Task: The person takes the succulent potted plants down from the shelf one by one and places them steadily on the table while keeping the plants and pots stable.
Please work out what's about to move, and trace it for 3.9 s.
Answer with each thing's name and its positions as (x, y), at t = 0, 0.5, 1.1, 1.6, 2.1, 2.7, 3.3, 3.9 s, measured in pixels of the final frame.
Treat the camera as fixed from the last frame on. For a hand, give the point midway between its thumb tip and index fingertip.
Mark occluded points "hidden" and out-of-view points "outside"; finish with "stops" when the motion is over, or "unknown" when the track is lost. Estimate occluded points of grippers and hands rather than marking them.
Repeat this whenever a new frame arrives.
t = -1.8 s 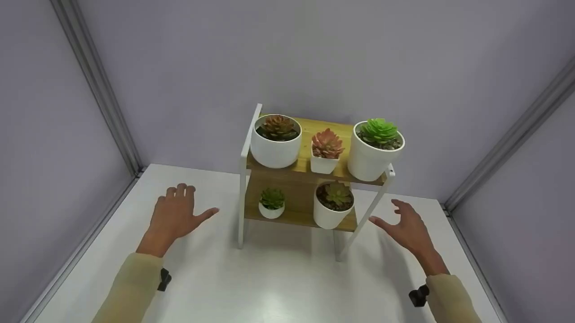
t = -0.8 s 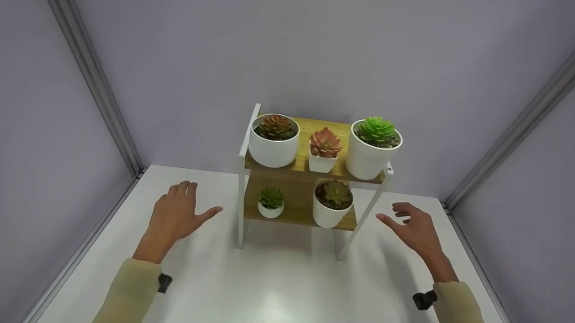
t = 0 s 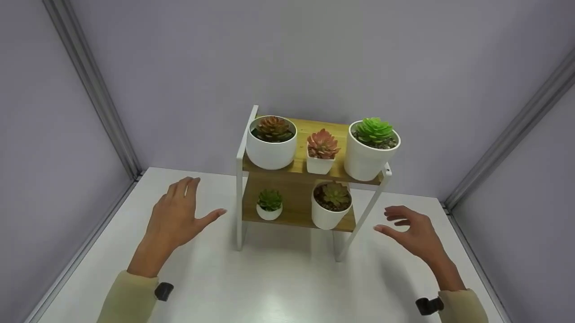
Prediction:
left hand: (212, 195) (216, 194) (223, 185) (233, 170) (247, 162) (256, 144) (268, 139) (274, 131)
right hand: (379, 217) (373, 215) (370, 211) (371, 205) (371, 202) (375, 202) stops

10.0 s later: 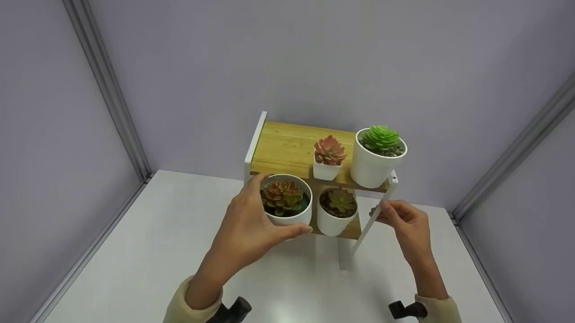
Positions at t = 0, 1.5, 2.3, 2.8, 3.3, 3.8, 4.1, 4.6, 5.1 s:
round white pot with reddish-brown succulent: (286, 203) (273, 224) (257, 227) (246, 228) (237, 228) (231, 230) (226, 230) (220, 232) (217, 231)
left hand: (290, 196) (276, 216) (262, 219) (251, 220) (241, 221) (235, 221) (229, 223) (224, 224) (220, 224)

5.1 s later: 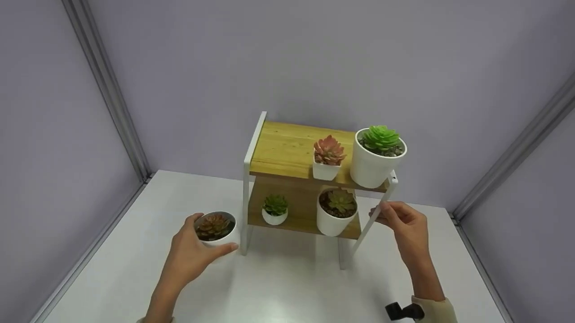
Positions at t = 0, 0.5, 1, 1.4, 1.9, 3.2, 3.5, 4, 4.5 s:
round white pot with reddish-brown succulent: (217, 231) (214, 230) (215, 227) (217, 225) (223, 220) (223, 211) stops
left hand: (220, 224) (217, 224) (217, 221) (221, 220) (226, 217) (227, 207) stops

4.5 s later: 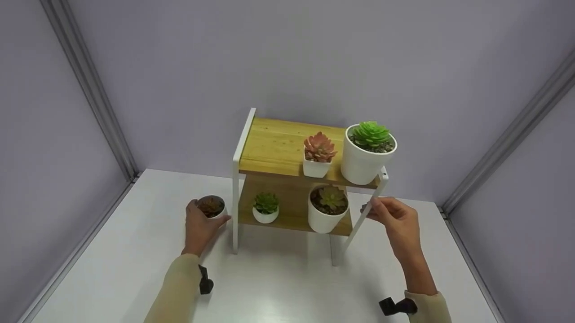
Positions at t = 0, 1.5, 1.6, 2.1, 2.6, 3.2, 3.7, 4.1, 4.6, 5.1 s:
left hand: (214, 206) (213, 207) (212, 206) (208, 205) (211, 207) (205, 199) (213, 199) (214, 194) (219, 193) (223, 192)

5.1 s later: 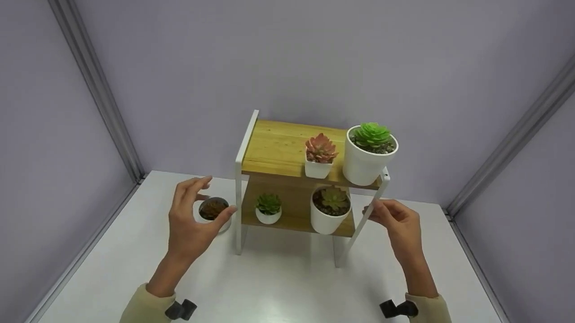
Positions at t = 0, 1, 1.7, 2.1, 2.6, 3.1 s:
left hand: (226, 192) (245, 185) (260, 170) (269, 164) (285, 159) (293, 155)

